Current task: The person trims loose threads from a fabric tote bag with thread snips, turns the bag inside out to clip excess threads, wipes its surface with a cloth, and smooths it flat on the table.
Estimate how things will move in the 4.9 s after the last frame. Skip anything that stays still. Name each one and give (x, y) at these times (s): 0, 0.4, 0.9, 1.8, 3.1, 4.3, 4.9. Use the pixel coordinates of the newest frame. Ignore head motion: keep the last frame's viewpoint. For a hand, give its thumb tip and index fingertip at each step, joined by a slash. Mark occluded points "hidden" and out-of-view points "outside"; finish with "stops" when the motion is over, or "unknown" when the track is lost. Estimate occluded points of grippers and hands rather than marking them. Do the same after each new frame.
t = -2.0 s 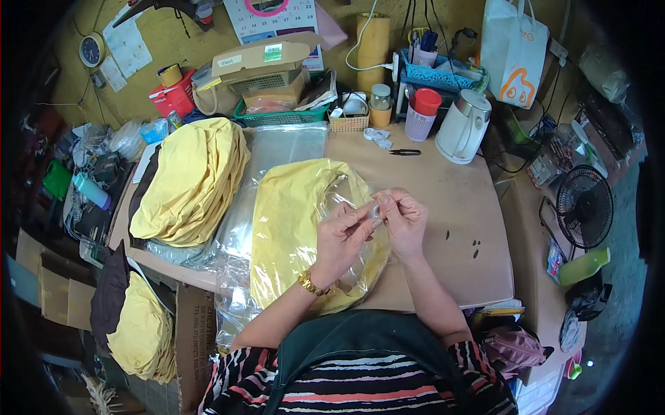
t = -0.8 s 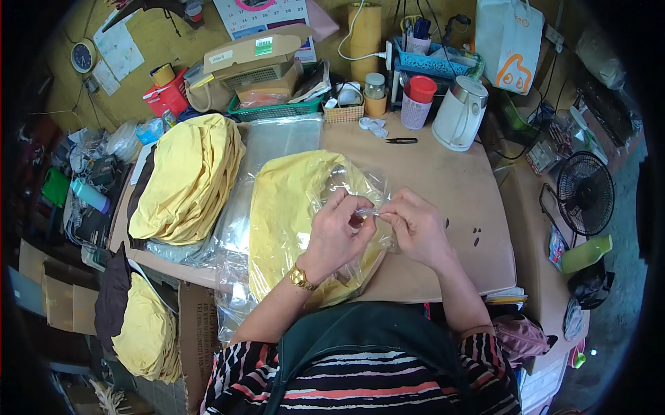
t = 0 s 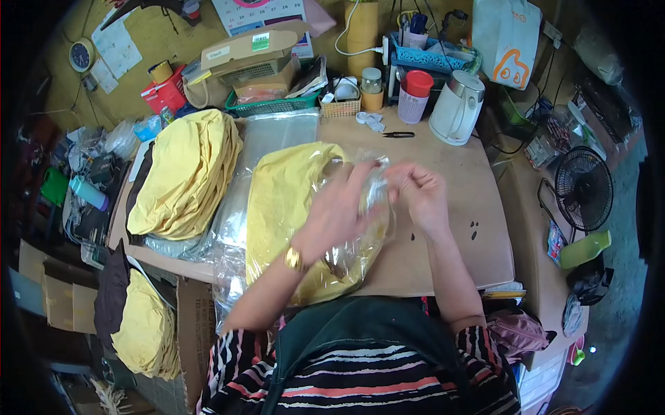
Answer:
folded yellow tote bag in clear plastic sleeve: (303, 221) (358, 137) (389, 214) (389, 213) (381, 224) (183, 294) (255, 334)
left hand: (377, 187)/(364, 164) outside (284, 177)/(284, 179) (240, 157)/(241, 165) (314, 203)/(297, 184) (162, 354)/(151, 349) (234, 382)/(217, 389)
right hand: (387, 179)/(382, 182) (423, 195)/(373, 189) (408, 179)/(417, 156) (398, 183)/(409, 163) (380, 176)/(381, 158) (186, 293)/(161, 284) (214, 343)/(200, 336)

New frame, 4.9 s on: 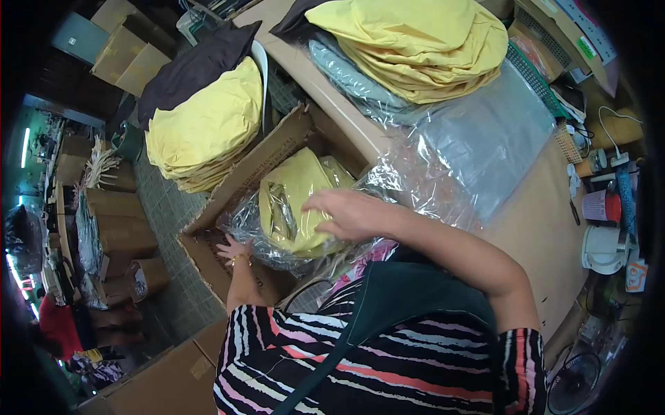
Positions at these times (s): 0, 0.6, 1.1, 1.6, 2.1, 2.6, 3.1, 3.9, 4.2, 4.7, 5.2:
yellow tote bag with dark brown lining: (400, 29) (400, 29) (409, 18) (424, 7) (485, 202) (504, 231) (501, 227) (506, 232) (504, 232) (494, 230) (561, 223)
black thread snips: (575, 213) (575, 213) (565, 211) (586, 230) (524, 268) (543, 299) (562, 255) (516, 289) (516, 291) (568, 251) (566, 258)
left hand: (252, 242)/(226, 234) (252, 136)/(251, 126) (438, 55)/(424, 44) (493, 12)/(485, 11) unknown
right hand: (323, 230)/(305, 206) (556, 220)/(560, 209) (566, 211)/(569, 207) (588, 223)/(580, 218) (526, 274)/(533, 257) (545, 295)/(552, 286) (561, 250)/(566, 254) (514, 282)/(517, 281) (516, 283)/(517, 282) (567, 245)/(571, 248) (589, 307)/(590, 303)

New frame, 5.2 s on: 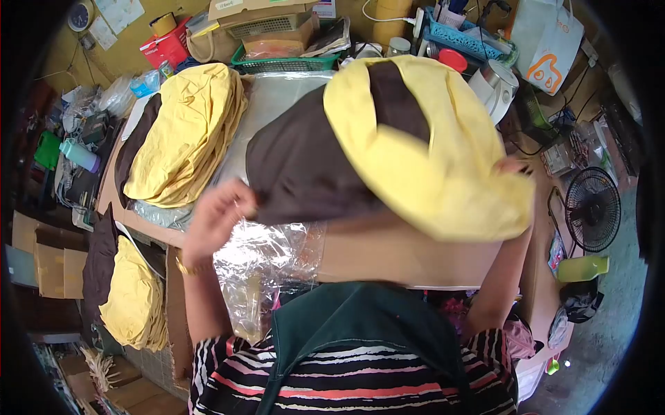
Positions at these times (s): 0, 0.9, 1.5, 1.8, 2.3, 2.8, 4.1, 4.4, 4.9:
yellow tote bag with dark brown lining: (379, 150) (361, 198) (372, 215) (373, 224) (366, 228) (364, 235) (370, 233) stops
black thread snips: (446, 155) (447, 172) (430, 182) (357, 154) (373, 168) (359, 166) (395, 161) (396, 167) (358, 166)
left hand: (252, 206)/(248, 208) (332, 230)/(314, 192) (282, 139)/(279, 135) (336, 161)/(343, 158) (326, 163)/(327, 144) (306, 159)/(318, 171) (307, 162)/(308, 150) (343, 161)/(344, 162) (327, 148)/(334, 161)
right hand: (503, 169)/(501, 164) (430, 165)/(431, 164) (413, 193)/(412, 184) (334, 173)/(327, 153) (347, 178)/(355, 177) (360, 176)/(360, 149) (365, 161)/(375, 164) (366, 167)/(378, 169) (369, 180)/(374, 169)

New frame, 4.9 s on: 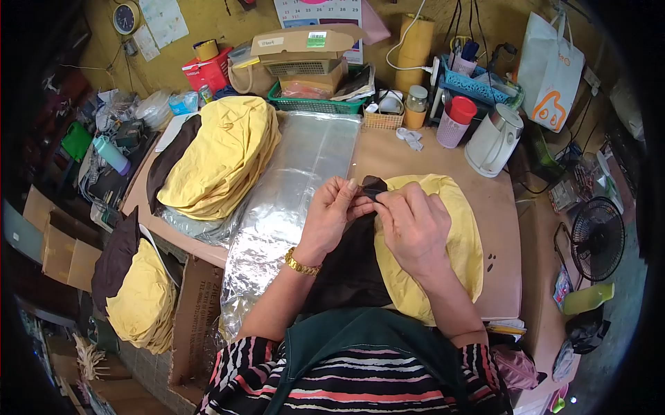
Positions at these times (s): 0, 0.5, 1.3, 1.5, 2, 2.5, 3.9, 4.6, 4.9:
black thread snips: (374, 194) (393, 187) (411, 186) (408, 182) (377, 193) (401, 182) (400, 188) (428, 170) (386, 197)
left hand: (350, 180)/(355, 192) (353, 183)/(358, 196) (353, 188)/(354, 198) (346, 187)/(352, 193) (345, 185)/(352, 194) (338, 183)/(340, 178) (343, 181)/(352, 194) (355, 201)/(355, 198) (353, 200)/(357, 197)
right hand: (382, 206)/(386, 196) (381, 191)/(392, 187) (383, 187)/(397, 192) (382, 184)/(391, 187) (382, 202)/(388, 198) (375, 190)/(385, 189) (377, 181)/(384, 173) (403, 167)/(403, 170) (373, 202)/(377, 190)

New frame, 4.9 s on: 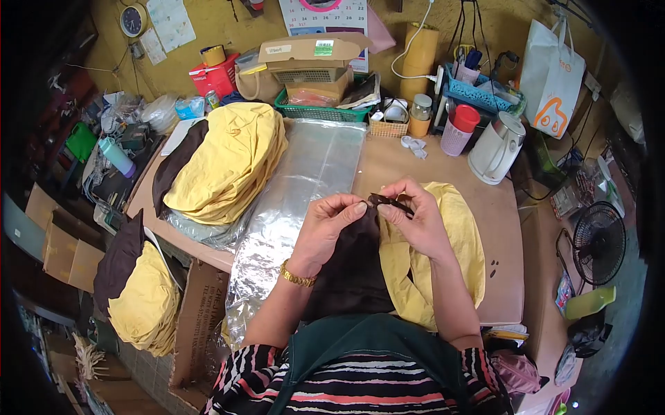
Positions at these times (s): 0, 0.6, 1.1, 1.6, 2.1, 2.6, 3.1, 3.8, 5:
yellow tote bag with dark brown lining: (387, 259) (387, 261) (385, 259) (394, 253) (423, 237) (426, 237) (427, 237) (423, 236) (413, 238)
black thread snips: (393, 203) (389, 201) (412, 188) (429, 174) (432, 214) (389, 200) (396, 196) (411, 189) (396, 209)
left hand: (361, 207)/(365, 204) (371, 212)/(373, 214) (333, 186)/(340, 184) (332, 198)/(335, 199) (297, 183)/(300, 197) (370, 231)/(355, 234) (332, 217)/(332, 235) (356, 219)/(361, 229) (347, 221)/(352, 233)
right hand: (380, 209)/(384, 197) (382, 205)/(385, 202) (387, 187)/(394, 194) (404, 169)/(408, 178) (428, 215)/(435, 204) (385, 204)/(390, 195) (388, 192)/(395, 194) (401, 188)/(410, 186) (378, 226)/(391, 206)

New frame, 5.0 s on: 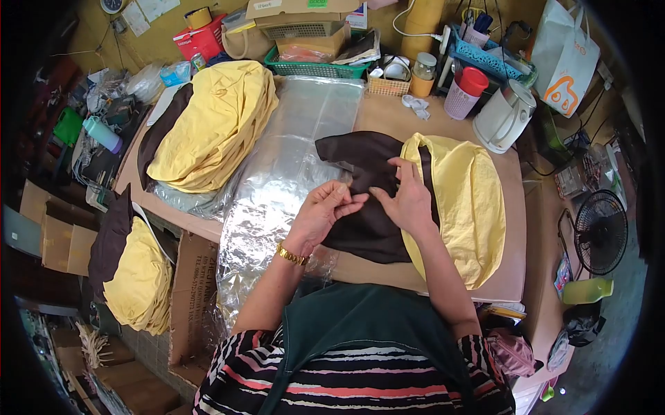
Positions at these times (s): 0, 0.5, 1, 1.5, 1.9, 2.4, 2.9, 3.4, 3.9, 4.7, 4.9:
yellow tote bag with dark brown lining: (416, 205) (419, 202) (414, 202) (415, 203) (433, 191) (428, 194) (428, 195) (429, 194) (426, 194) (417, 190) (416, 190)
black thread snips: (398, 172) (390, 189) (349, 191) (385, 166) (405, 153) (396, 170) (385, 191) (386, 196) (384, 231) (389, 207) (371, 225)
left hand: (343, 185)/(348, 198) (324, 188)/(328, 189) (323, 185)/(331, 192) (295, 176)/(302, 180) (379, 195)/(367, 179) (353, 232)/(347, 238) (349, 249)/(341, 251) (357, 233)/(350, 240) (362, 240)/(364, 235) (336, 216)/(346, 223) (340, 218)/(348, 222)
right hand: (378, 191)/(392, 169) (385, 195)/(384, 181) (357, 195)/(354, 189) (362, 182)/(364, 164) (402, 155)/(412, 150) (367, 203)/(377, 188) (383, 194)/(387, 186) (373, 201)/(378, 193) (377, 228)/(382, 223) (382, 212)/(389, 195) (373, 231)/(377, 216)

